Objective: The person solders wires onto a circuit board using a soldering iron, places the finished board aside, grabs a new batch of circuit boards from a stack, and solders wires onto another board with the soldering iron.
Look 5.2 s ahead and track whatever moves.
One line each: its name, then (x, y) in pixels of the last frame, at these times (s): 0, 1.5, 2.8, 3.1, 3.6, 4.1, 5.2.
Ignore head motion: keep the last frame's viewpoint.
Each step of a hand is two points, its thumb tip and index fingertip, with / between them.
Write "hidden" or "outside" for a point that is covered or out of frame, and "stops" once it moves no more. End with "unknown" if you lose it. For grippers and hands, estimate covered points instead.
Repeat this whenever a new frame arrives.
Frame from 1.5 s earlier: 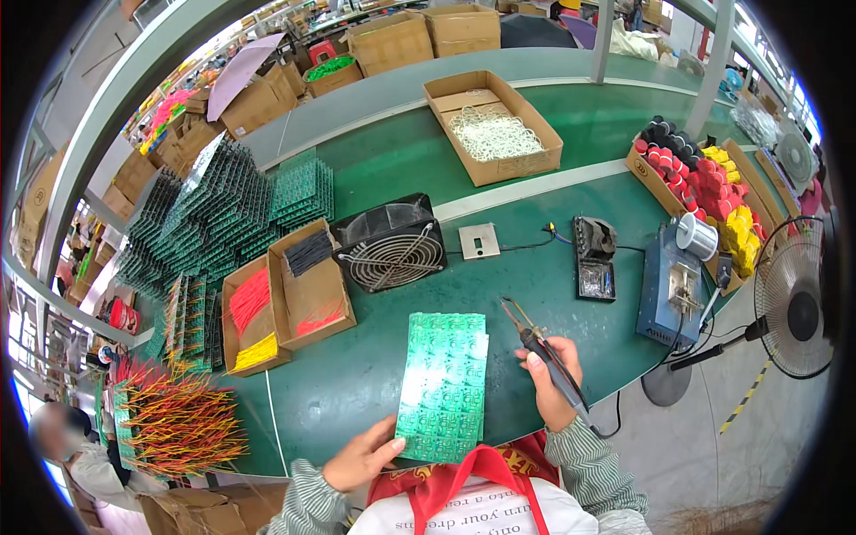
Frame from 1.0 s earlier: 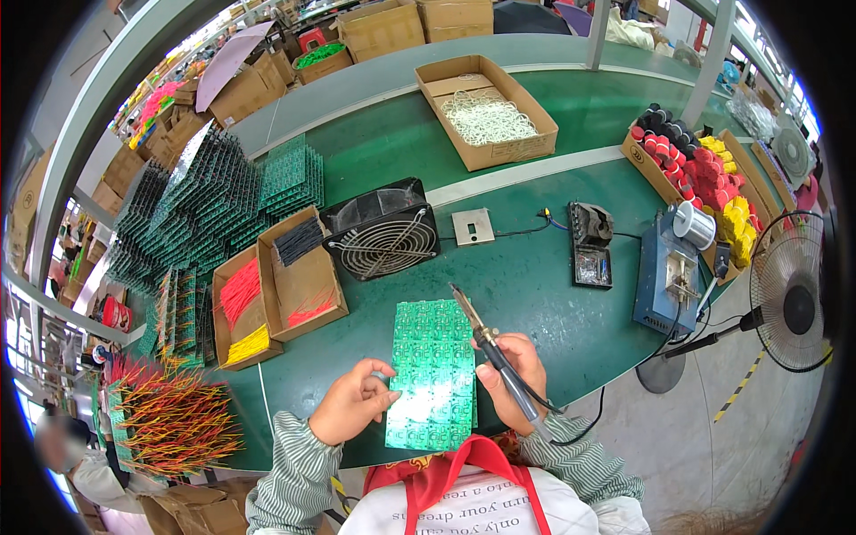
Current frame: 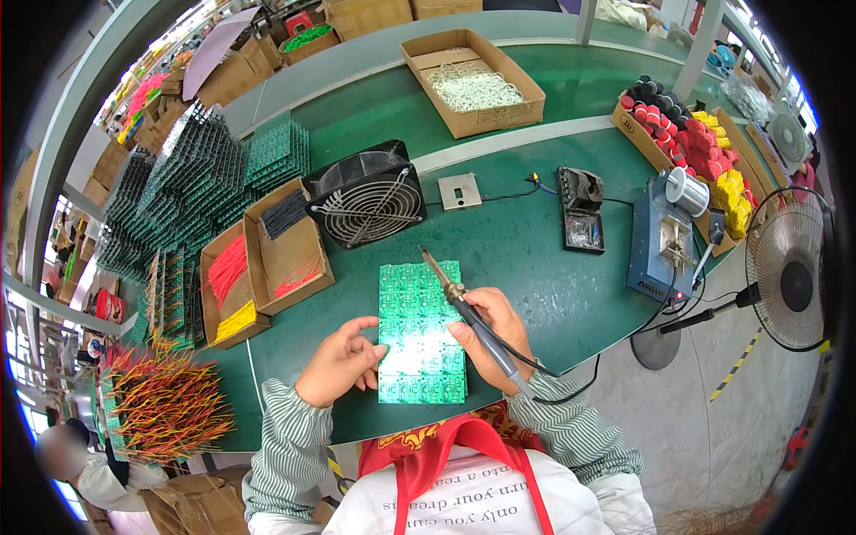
soldering iron: (479, 325) (482, 293) (530, 298) (529, 303) (526, 305) (487, 293) (484, 287)
bunch of red wires: hidden hidden (190, 291) (203, 312) (347, 301) (364, 295) (366, 293)
left hand: (381, 351)/(376, 325) (243, 270)/(239, 265) (227, 272)/(232, 268) (233, 301)/(231, 307) (358, 301)/(356, 296) (380, 300)/(372, 294) (381, 302)/(373, 295)
right hand: (450, 328)/(466, 297) (471, 311)/(490, 284) (517, 309)/(532, 284) (511, 311)/(526, 286) (506, 310)/(518, 294) (458, 297)/(470, 284) (458, 294)/(468, 279)

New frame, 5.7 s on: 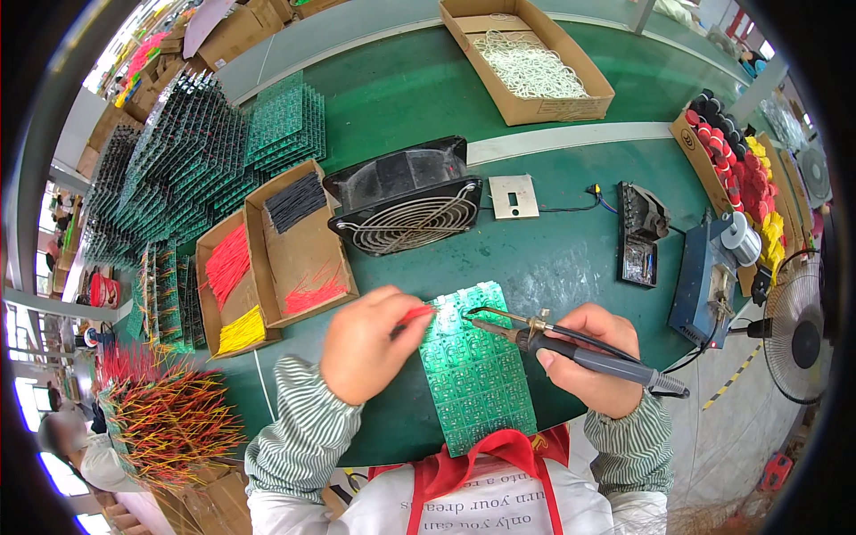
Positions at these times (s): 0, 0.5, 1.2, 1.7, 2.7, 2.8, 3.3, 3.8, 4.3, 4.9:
soldering iron: (576, 354) (564, 349) (593, 349) (586, 345) (612, 346) (609, 344) (604, 340) (611, 361) (552, 391) (558, 386)
bunch of red wires: (415, 314) (426, 317) (429, 307) (454, 307) (472, 304) (473, 300) (473, 301) (450, 300) (405, 355) (408, 355)
left hand: (421, 320)/(415, 313) (442, 324)/(432, 317) (428, 309)/(423, 300) (462, 317)/(454, 309) (473, 314)/(465, 306) (477, 312)/(471, 301) (482, 310)/(474, 302) (443, 305)/(441, 299) (419, 361)/(414, 353) (414, 360)/(409, 352)
right hand: (543, 356)/(556, 339) (533, 352)/(544, 335) (562, 350)/(575, 336) (556, 346)/(567, 330) (584, 344)/(597, 333) (582, 343)/(594, 331) (575, 339)/(586, 326) (585, 362)/(597, 347) (521, 394)/(535, 378) (532, 391)/(547, 373)

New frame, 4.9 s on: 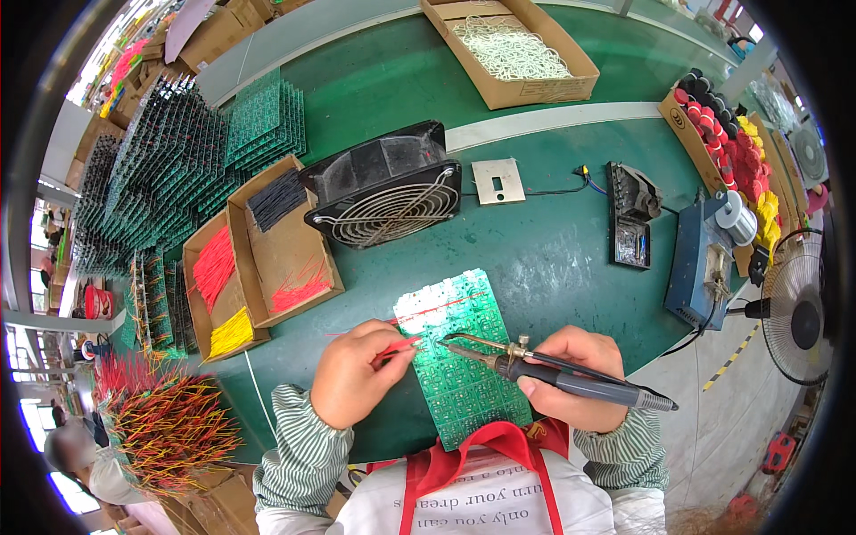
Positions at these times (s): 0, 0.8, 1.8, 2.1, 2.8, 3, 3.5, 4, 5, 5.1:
soldering iron: (552, 376) (568, 374) (599, 370) (592, 369) (601, 366) (606, 367) (609, 364) (612, 366) (549, 408) (549, 406)
bunch of red wires: (397, 348) (425, 340) (443, 340) (447, 336) (434, 334) (368, 294) (474, 321) (476, 321) (412, 375) (412, 374)
left hand: (403, 353)/(398, 345) (437, 347)/(429, 338) (442, 341)/(439, 333) (457, 341)/(450, 333) (431, 334)/(428, 326) (376, 301)/(371, 294) (481, 331)/(472, 322) (480, 332)/(473, 324) (423, 385)/(417, 376) (423, 385)/(417, 377)
right hand: (525, 382)/(540, 362) (537, 377)/(552, 360) (569, 373)/(582, 356) (563, 372)/(575, 354) (571, 370)/(585, 353) (580, 369)/(593, 354) (582, 364)/(594, 349) (587, 367)/(599, 352) (521, 414)/(535, 397) (520, 413)/(534, 397)

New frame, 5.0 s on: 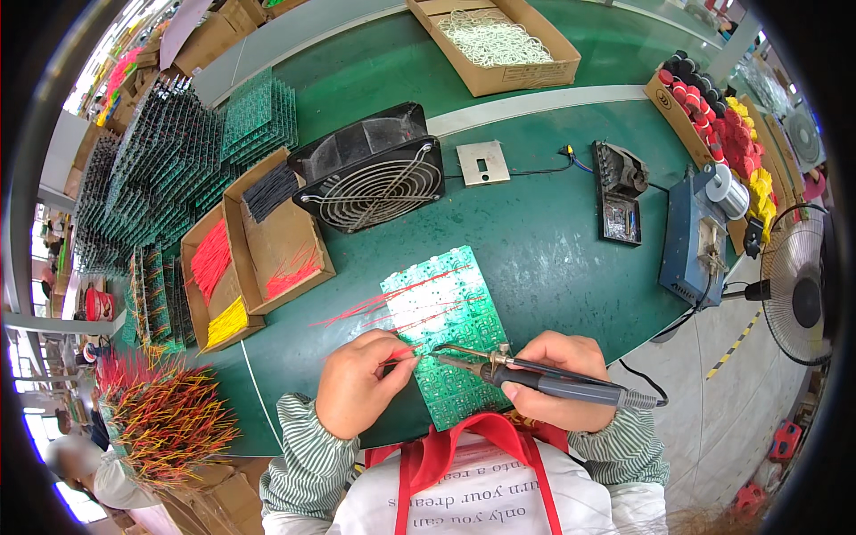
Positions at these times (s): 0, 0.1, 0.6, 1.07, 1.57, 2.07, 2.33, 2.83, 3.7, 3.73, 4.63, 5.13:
soldering iron: (539, 381) (539, 380) (557, 376) (571, 378) (569, 370) (591, 370) (591, 371) (590, 366) (609, 364) (608, 364) (596, 396) (554, 412)
bunch of red wires: (400, 354) (400, 354) (358, 336) (426, 354) (425, 350) (437, 344) (447, 341) (445, 343) (475, 334) (474, 334) (399, 362) (410, 392)
left hand: (411, 364)/(405, 356) (412, 364)/(406, 356) (356, 345)/(351, 339) (430, 357)/(421, 351) (431, 357)/(422, 352) (437, 350)/(429, 345) (452, 351)/(445, 344) (451, 351)/(442, 344) (477, 337)/(470, 334) (477, 337)/(470, 334) (390, 371)/(385, 367) (420, 392)/(413, 387)
right hand: (510, 388)/(524, 370) (509, 387)/(522, 370) (531, 385)/(547, 367) (542, 382)/(555, 365) (544, 376)/(557, 358) (563, 376)/(577, 358) (561, 374)/(575, 356) (563, 371)/(577, 353) (582, 366)/(593, 351) (582, 366)/(593, 351) (566, 400)/(582, 383) (521, 418)/(533, 399)

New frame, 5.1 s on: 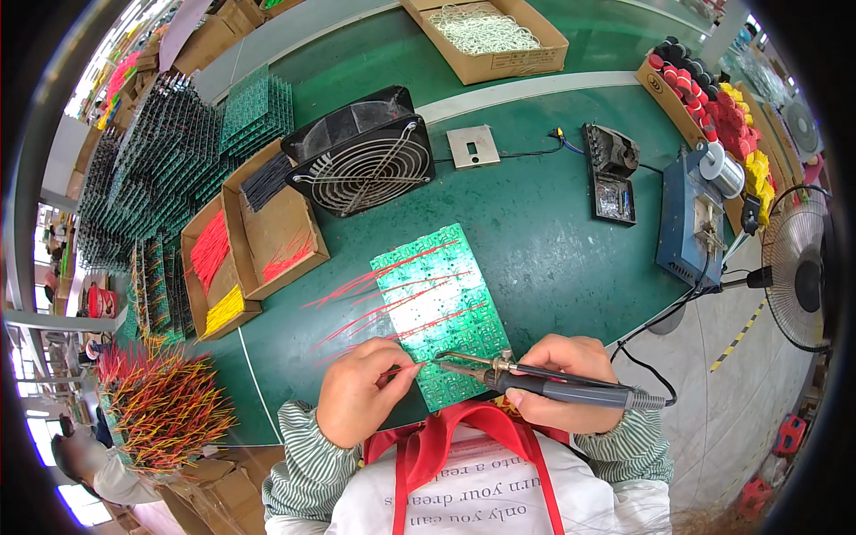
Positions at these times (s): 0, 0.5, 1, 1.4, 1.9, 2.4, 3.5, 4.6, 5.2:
soldering iron: (548, 388) (559, 380) (576, 381) (570, 379) (569, 360) (497, 343) (512, 319) (591, 367) (582, 358)
bunch of red wires: (403, 370) (408, 369) (441, 359) (443, 359) (429, 356) hidden hidden hidden hidden
bunch of red wires: hidden hidden hidden hidden hidden hidden (191, 280) (444, 333) (447, 330)
left hand: (413, 371)/(406, 366) (408, 373)/(403, 366) (436, 365)/(430, 357) (439, 365)/(432, 361) (409, 362)/(407, 355) (228, 248)/(221, 241) (226, 262)/(226, 263) (447, 343)/(438, 334) (452, 338)/(445, 335)
right hand: (514, 394)/(527, 374) (527, 390)/(541, 369) (546, 386)/(562, 368) (539, 386)/(554, 366) (540, 364)/(560, 343) (479, 367)/(499, 336) (496, 349)/(519, 316) (562, 371)/(577, 353) (553, 363)/(566, 343)

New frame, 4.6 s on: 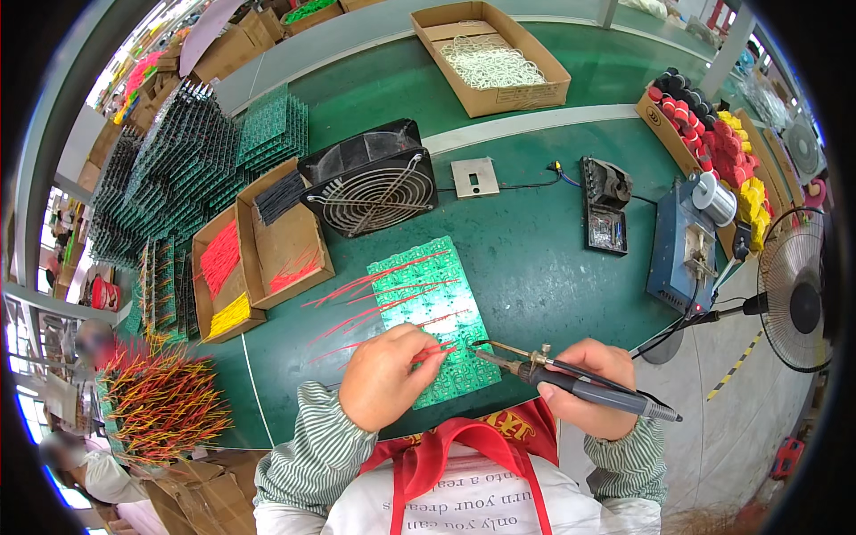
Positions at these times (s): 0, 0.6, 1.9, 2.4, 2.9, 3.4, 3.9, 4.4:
soldering iron: (572, 385) (564, 377) (588, 370) (591, 368) (589, 368) (595, 383) (541, 418) (534, 415)
bunch of red wires: (436, 350) (439, 348) (462, 343) (463, 342) (464, 341) (460, 343) (401, 391) (406, 391)
left hand: (438, 360)/(431, 351) (443, 356)/(437, 352) (463, 348)/(461, 340) (463, 348)/(463, 340) (466, 347)/(462, 341) (447, 347)/(445, 341) (410, 399)/(404, 391) (413, 398)/(408, 391)
right hand: (544, 388)/(559, 372) (536, 381)/(549, 363) (560, 373)/(572, 358) (565, 370)/(576, 355) (562, 370)/(573, 356) (569, 387)/(584, 371) (511, 426)/(525, 408) (504, 423)/(519, 403)

